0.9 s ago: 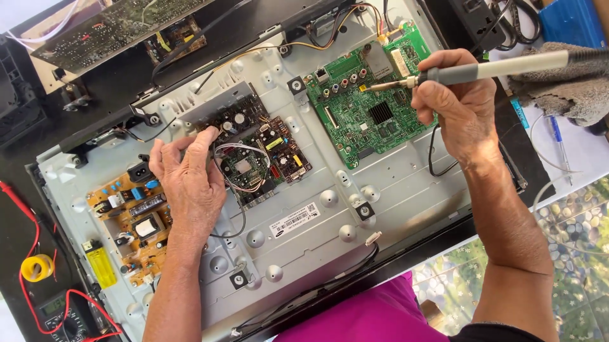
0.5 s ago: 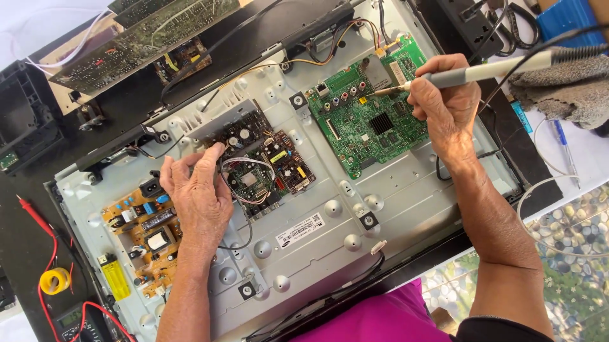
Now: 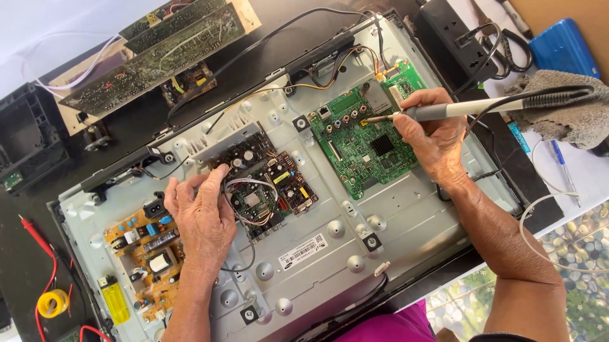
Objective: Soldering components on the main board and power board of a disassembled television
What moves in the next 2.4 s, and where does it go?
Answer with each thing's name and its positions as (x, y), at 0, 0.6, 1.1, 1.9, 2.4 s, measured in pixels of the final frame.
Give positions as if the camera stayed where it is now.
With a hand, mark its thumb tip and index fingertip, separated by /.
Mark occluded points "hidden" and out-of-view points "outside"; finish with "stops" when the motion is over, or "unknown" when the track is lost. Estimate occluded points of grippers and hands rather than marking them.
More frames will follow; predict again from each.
grey and white soldering iron: (457, 109) (456, 117) (453, 116) (430, 111) (458, 118)
yellow spool of solder wire: (52, 303) (52, 303) (52, 303) (52, 303) (69, 297)
left hand: (219, 196)/(221, 167) (221, 195)/(222, 167) (212, 191)/(222, 167) (22, 321)/(8, 313) (80, 304)/(60, 301)

